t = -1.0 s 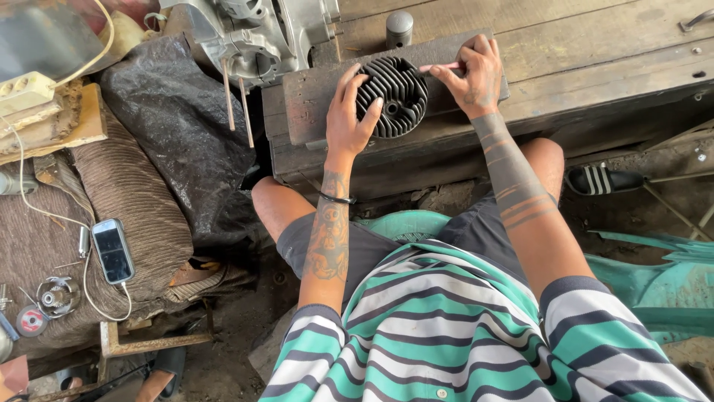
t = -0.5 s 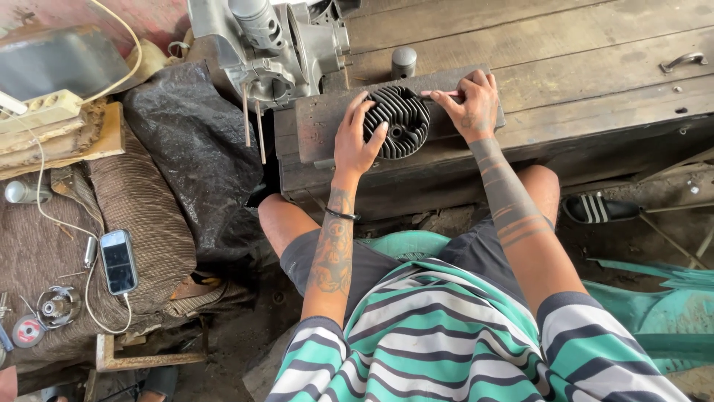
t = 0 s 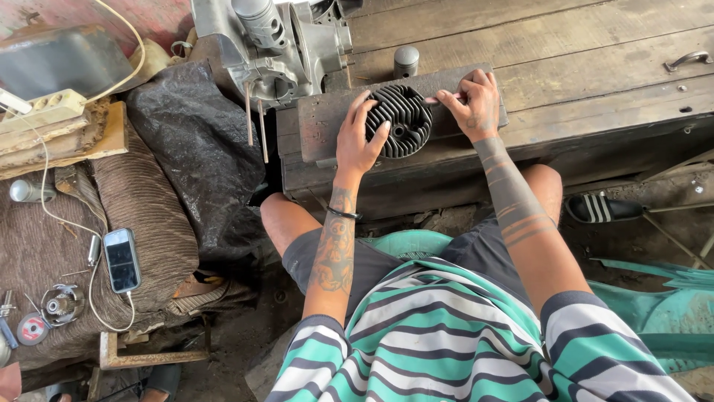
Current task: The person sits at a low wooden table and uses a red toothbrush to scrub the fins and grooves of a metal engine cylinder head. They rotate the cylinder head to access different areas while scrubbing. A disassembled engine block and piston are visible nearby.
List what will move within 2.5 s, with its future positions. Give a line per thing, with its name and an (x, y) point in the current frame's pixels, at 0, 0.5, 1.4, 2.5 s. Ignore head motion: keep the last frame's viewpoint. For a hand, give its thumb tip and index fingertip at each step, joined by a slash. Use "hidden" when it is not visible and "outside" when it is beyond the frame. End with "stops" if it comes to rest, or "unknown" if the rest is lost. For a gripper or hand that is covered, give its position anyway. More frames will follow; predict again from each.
right hand: (437, 91)/(464, 106) (443, 85)/(461, 105) (449, 79)/(463, 103) (441, 84)/(462, 103)

